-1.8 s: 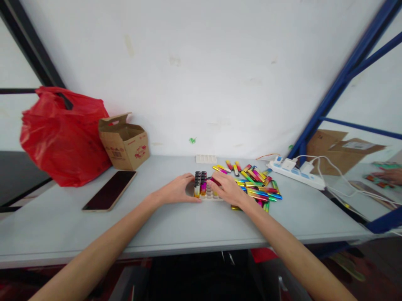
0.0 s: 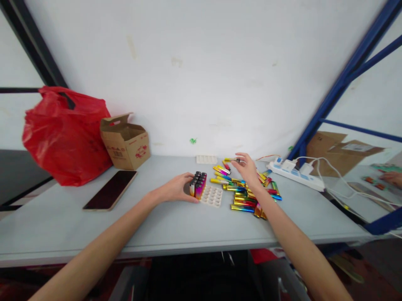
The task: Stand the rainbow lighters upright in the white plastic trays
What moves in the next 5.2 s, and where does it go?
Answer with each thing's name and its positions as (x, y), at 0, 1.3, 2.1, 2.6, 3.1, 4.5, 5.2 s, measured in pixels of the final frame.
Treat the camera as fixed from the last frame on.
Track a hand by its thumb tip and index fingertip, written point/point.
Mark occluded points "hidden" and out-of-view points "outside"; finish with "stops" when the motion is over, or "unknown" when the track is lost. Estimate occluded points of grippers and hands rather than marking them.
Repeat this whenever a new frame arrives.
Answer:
silver and gold lighter: (232, 160) (219, 170) (210, 181) stops
right hand: (232, 162)/(234, 156) (215, 170)/(218, 178) (208, 181)/(211, 184) (221, 179)/(220, 176) (220, 180)/(221, 181) (221, 167)/(227, 180) (216, 174)/(226, 184)

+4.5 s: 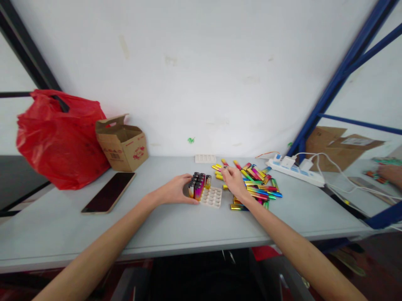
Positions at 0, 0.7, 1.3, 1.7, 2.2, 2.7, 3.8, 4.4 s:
silver and gold lighter: (224, 171) (221, 174) (213, 185) (208, 185) stops
right hand: (219, 166)/(226, 178) (214, 173)/(224, 183) (209, 177)/(220, 185) (205, 184)/(217, 188) (206, 183)/(216, 188) (226, 171)/(224, 170) (226, 161)/(225, 157) (218, 163)/(223, 173)

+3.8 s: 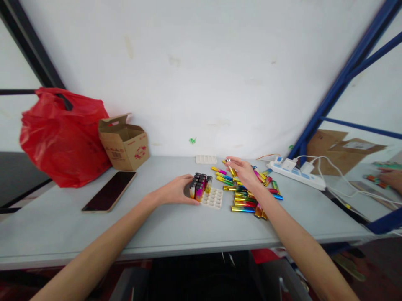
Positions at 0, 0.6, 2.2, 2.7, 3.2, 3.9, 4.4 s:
shiny gold lighter: (231, 167) (224, 169) (210, 188) stops
right hand: (227, 163)/(227, 158) (220, 164)/(224, 174) (211, 179)/(219, 188) (210, 183)/(214, 189) (216, 176)/(218, 183) (239, 170)/(238, 167) (234, 171)/(236, 169)

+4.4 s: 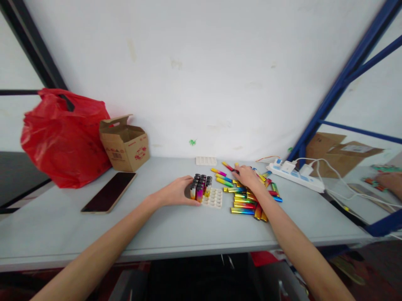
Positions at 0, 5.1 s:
left hand: (201, 206)/(198, 187) (209, 208)/(176, 237)
right hand: (234, 173)/(235, 170) (224, 167)/(226, 174)

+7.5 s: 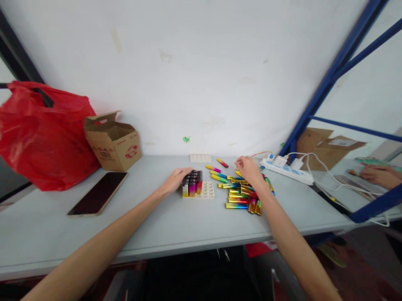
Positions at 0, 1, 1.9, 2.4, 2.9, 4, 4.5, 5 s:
red and gold lighter: (241, 164) (225, 162) (218, 171) (203, 187) (199, 189) (194, 191) stops
left hand: (195, 168)/(197, 175) (192, 164)/(197, 174) (191, 163)/(197, 173) (193, 164)/(197, 174) (192, 164)/(198, 173) (192, 198)/(201, 166) (189, 160)/(197, 166) (194, 165)/(199, 173)
right hand: (236, 162)/(236, 164) (221, 163)/(224, 168) (212, 168)/(215, 177) (201, 184)/(210, 191) (197, 191)/(202, 190) (217, 170)/(216, 171) (219, 167)/(219, 166) (222, 158)/(219, 162)

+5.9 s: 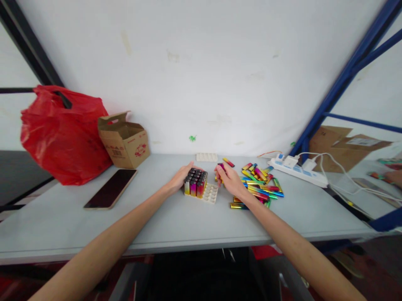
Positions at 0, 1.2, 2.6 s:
magenta and gold lighter: (219, 171) (210, 180) (210, 180)
left hand: (196, 161)/(203, 173) (190, 159)/(188, 172) (186, 166)/(188, 172)
right hand: (218, 167)/(216, 174) (222, 166)/(218, 170) (220, 168)/(222, 162)

